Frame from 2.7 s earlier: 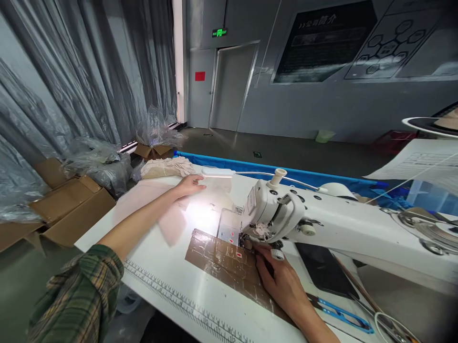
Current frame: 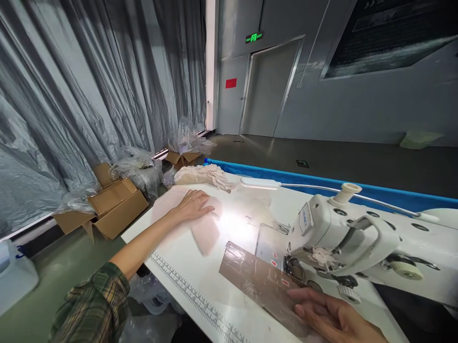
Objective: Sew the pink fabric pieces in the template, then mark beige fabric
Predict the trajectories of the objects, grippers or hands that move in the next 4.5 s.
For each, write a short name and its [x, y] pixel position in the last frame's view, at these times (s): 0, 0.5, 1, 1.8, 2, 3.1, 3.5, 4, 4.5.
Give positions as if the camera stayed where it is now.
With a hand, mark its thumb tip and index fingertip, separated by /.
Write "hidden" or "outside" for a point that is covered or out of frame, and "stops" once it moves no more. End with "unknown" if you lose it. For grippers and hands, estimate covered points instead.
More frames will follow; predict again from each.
sheer pink fabric piece: hidden [206, 211] [211, 217] outside outside [280, 295] outside [287, 306] [297, 321]
left hand: [212, 206]/[210, 200] [212, 196]/[213, 196] [213, 212]/[214, 205] [289, 339]/[278, 331] [290, 332]/[270, 320] [264, 243]/[248, 244] [275, 299]/[253, 293] [254, 258]/[251, 251] [275, 300]/[277, 283]

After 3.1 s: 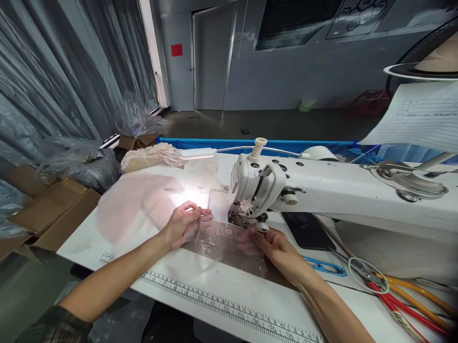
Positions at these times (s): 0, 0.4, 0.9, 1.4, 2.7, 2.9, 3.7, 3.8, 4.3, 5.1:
sheer pink fabric piece: [222, 243] [226, 286] [230, 247] [234, 257] [211, 247] [211, 248] [208, 253] [209, 254] stops
left hand: [206, 207]/[197, 211] [213, 252]/[200, 251] [205, 221]/[202, 216] [216, 250]/[220, 234] [196, 231]/[194, 203] [196, 225]/[194, 202] [197, 285]/[193, 291] [199, 287]/[196, 292] [200, 290]/[206, 294] [203, 294]/[208, 296]
right hand: [247, 232]/[245, 240] [257, 339]/[248, 320] [252, 225]/[261, 231] [231, 239]/[235, 243] [231, 240]/[222, 227] [232, 239]/[223, 227] [230, 243]/[221, 231] [231, 241]/[223, 229] [239, 243]/[224, 234] [244, 248]/[227, 239]

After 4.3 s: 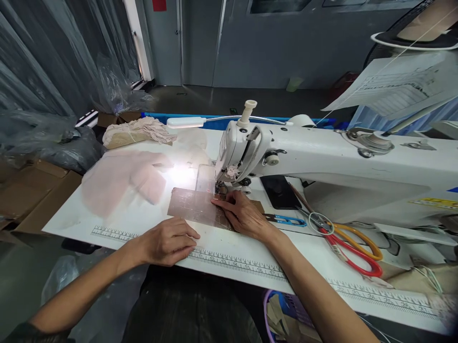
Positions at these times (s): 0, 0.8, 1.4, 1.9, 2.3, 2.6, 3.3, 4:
sheer pink fabric piece: [199, 217] [201, 217] [203, 217] [206, 201] stops
left hand: [191, 246]/[197, 248] [194, 249]/[198, 250] [204, 232]/[206, 219] [212, 197]/[213, 189] [211, 198]/[214, 188] [213, 198]/[214, 189] [214, 203]/[211, 204] [213, 202]/[213, 195]
right hand: [225, 208]/[212, 201] [230, 211]/[215, 205] [229, 220]/[213, 216] [226, 211]/[215, 204] [226, 209]/[215, 203] stops

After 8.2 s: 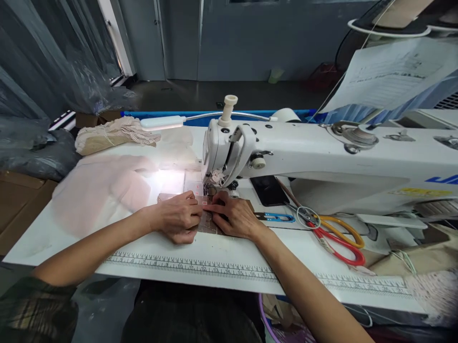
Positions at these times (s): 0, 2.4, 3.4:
sheer pink fabric piece: [195, 204] [188, 183] [185, 177]
left hand: [193, 230]/[190, 226] [199, 213]/[200, 196] [200, 201]/[202, 182]
right hand: [214, 212]/[202, 207] [225, 191]/[224, 203] [226, 191]/[228, 198]

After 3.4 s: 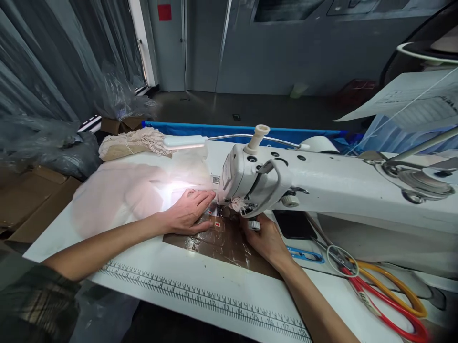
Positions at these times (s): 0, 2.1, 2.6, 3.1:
left hand: [213, 222]/[215, 201] [109, 182]/[107, 179] [110, 175]/[105, 163] [126, 184]/[120, 164]

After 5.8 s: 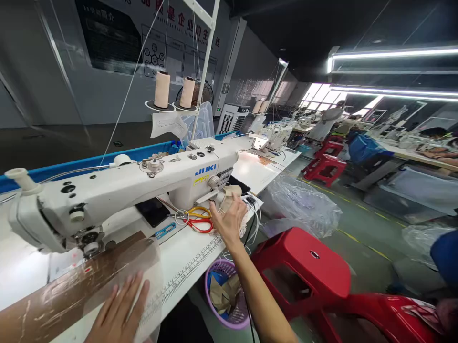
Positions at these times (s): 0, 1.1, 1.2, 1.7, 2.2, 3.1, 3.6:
sheer pink fabric piece: [125, 281] outside stops
brown paper-wrapped fabric bundle: [230, 198] [126, 321] [116, 332] [159, 267] [98, 331] outside outside
left hand: [153, 331]/[149, 285] outside outside outside outside outside outside
right hand: [211, 204]/[226, 194] outside/[88, 333] outside/[82, 334] [122, 280]/[127, 265] [67, 335]/[74, 327] outside/[42, 336] [65, 318]/[80, 302]

